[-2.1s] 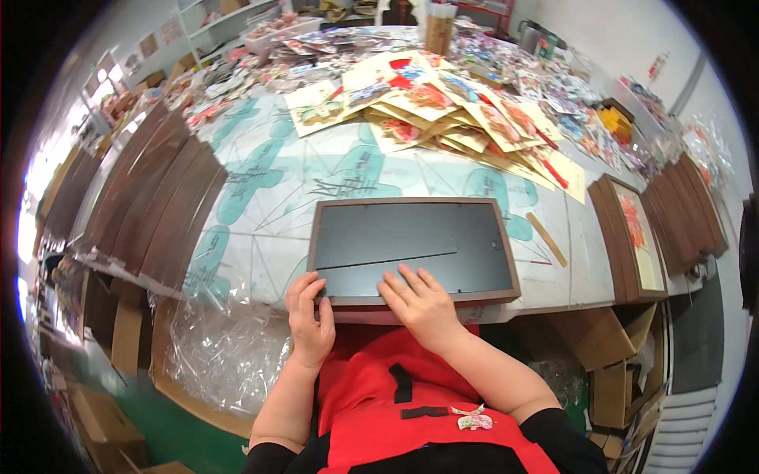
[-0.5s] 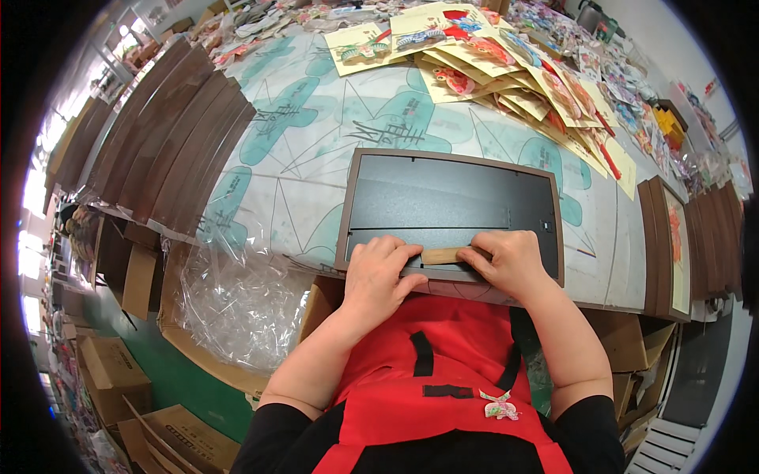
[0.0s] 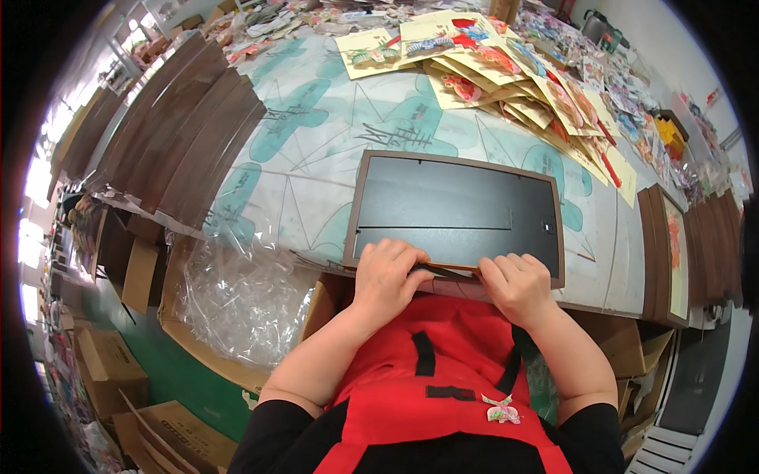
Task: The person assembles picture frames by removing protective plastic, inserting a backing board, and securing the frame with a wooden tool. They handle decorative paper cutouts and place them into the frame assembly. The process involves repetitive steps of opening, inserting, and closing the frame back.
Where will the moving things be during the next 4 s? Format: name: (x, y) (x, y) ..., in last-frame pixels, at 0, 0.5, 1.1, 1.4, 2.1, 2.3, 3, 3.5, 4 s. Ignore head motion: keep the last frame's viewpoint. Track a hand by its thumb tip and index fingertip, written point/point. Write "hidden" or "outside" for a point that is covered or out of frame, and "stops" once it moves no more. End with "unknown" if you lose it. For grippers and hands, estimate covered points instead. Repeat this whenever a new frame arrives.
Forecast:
flat wooden stick tool: (460, 269) (398, 237) (381, 237) (440, 186) (442, 179) (450, 175) (532, 202) (531, 199) (550, 183)
left hand: (424, 276)/(422, 258) (360, 244)/(349, 217) (361, 247)/(353, 217) (362, 250)/(353, 218) (361, 249)/(354, 218) (360, 247)/(355, 215) (355, 249)/(351, 217) (357, 251)/(351, 217) (353, 241)/(346, 211)
right hand: (483, 275)/(491, 270) (415, 246)/(403, 231) (403, 250)/(383, 237) (455, 197)/(447, 182) (450, 185)/(442, 171) (461, 185)/(452, 171) (535, 216)/(533, 201) (535, 214)/(534, 202) (547, 205)/(546, 190)

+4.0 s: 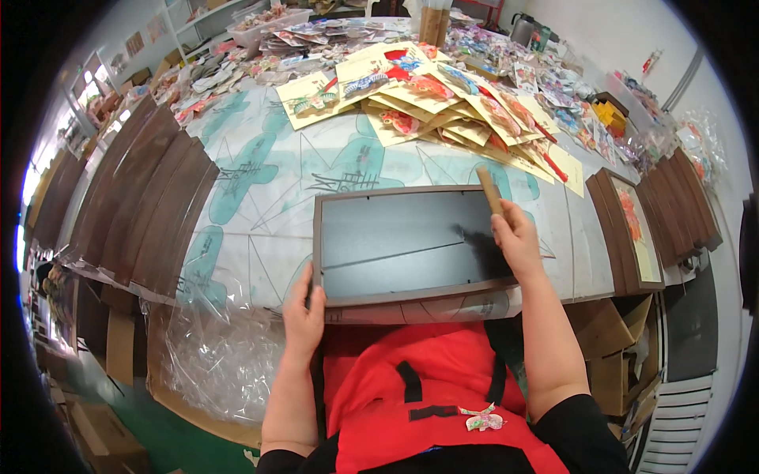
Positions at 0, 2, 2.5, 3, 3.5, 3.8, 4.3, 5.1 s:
brown picture frame with black backing: (414, 245) (419, 254) (440, 270) (442, 267) (439, 266) (439, 267) (441, 268) (432, 268)
flat wooden stick tool: (493, 198) (513, 272) (432, 212) (425, 207) (446, 203) (447, 198) (451, 193) (522, 230)
left hand: (319, 290)/(307, 263) (363, 249)/(350, 237) (398, 236)/(385, 212) (401, 241)/(388, 212) (394, 239)/(382, 213) (396, 240)/(384, 214) (394, 240)/(384, 212) (391, 199)/(378, 203)
right hand: (495, 218)/(492, 204) (516, 282)/(514, 261) (435, 217)/(425, 209) (434, 213)/(423, 207) (457, 215)/(446, 195) (450, 208)/(445, 195) (454, 190)/(446, 193) (481, 224)/(487, 230)

